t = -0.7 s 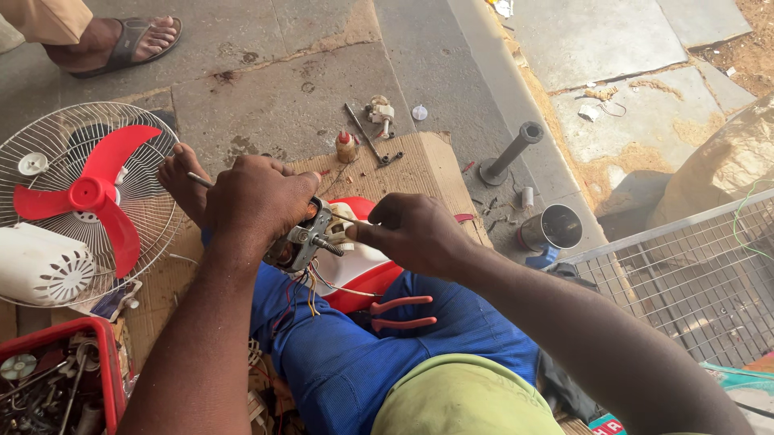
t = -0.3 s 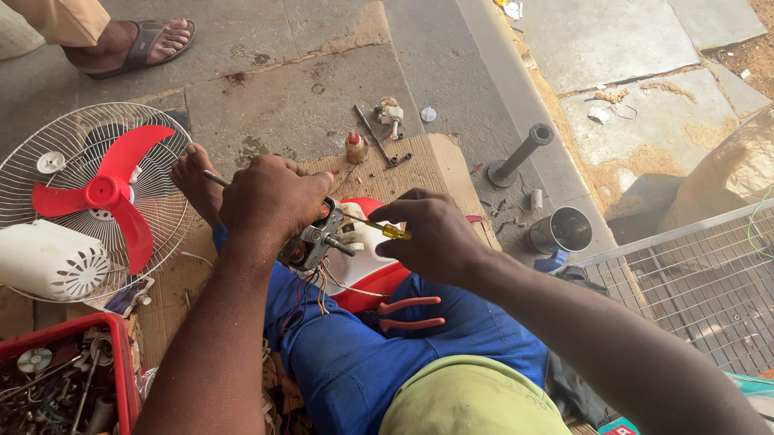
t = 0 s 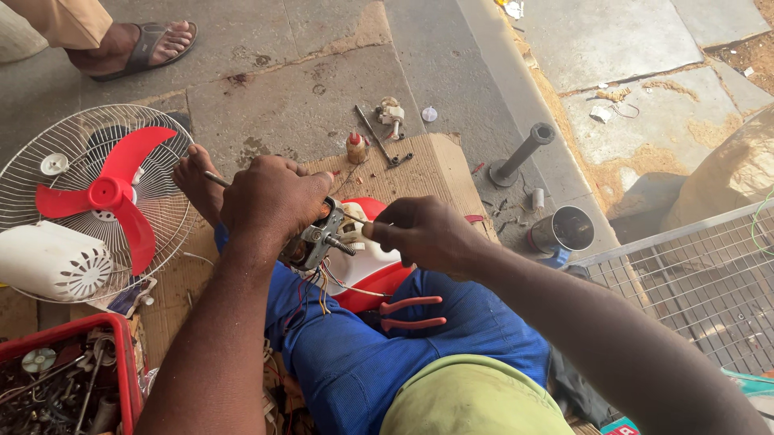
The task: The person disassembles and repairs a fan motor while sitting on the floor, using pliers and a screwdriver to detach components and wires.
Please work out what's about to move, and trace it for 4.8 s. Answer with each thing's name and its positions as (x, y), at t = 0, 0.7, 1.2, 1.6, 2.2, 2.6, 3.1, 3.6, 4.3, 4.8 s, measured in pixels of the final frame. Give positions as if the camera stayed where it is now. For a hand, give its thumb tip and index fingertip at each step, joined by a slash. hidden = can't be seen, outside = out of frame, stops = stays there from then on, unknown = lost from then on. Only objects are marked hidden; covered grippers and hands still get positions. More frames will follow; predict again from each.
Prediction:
yellow-handled screwdriver: (368, 225) (374, 224) (385, 223) (384, 220) (385, 228) (385, 225) (388, 226) (383, 233) (382, 234) (396, 234)
metal fan motor with shaft and wires: (312, 237) (313, 235) (312, 235) (312, 234) (317, 238) (317, 236) (319, 238) (320, 241) (327, 240) (328, 242)
left hand: (331, 178)/(307, 183) (331, 180)/(309, 184) (330, 179)/(307, 184) (329, 179)/(309, 184) (335, 181)/(312, 186) (334, 181)/(313, 184) (333, 187)/(317, 187) (336, 186)/(319, 189) (343, 182)/(328, 188) (342, 187)/(329, 191)
right hand: (376, 225)/(381, 230) (378, 221)/(388, 232) (374, 229)/(382, 215) (373, 231)/(383, 220) (374, 233)/(382, 219) (378, 227)/(384, 214) (386, 217)/(393, 225) (377, 234)/(381, 223) (390, 225)/(387, 234) (389, 229)/(392, 217)

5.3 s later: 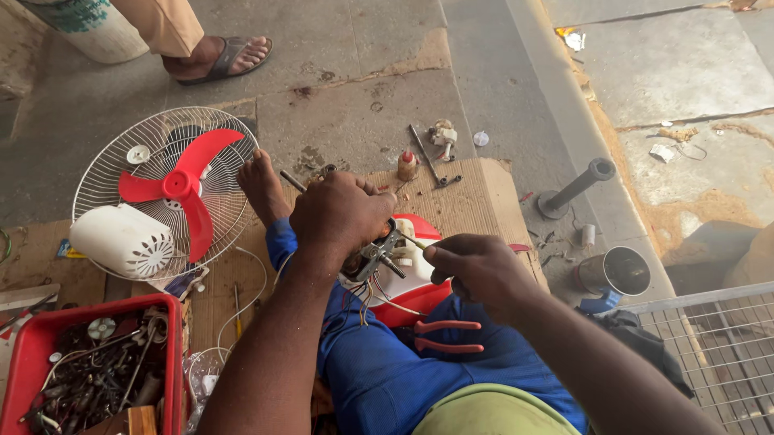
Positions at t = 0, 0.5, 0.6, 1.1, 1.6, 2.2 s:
yellow-handled screwdriver: (422, 247) (403, 244) (412, 250) (411, 245) (423, 266) (406, 239)
left hand: (388, 198)/(374, 202) (398, 215)/(351, 205) (397, 215)/(348, 202) (396, 206)/(331, 185) (391, 201)/(329, 190) (380, 191)/(323, 182)
right hand: (433, 248)/(431, 251) (421, 273)/(410, 249) (423, 262)/(416, 251) (422, 271)/(413, 247) (426, 251)/(415, 250) (425, 264)/(414, 242)

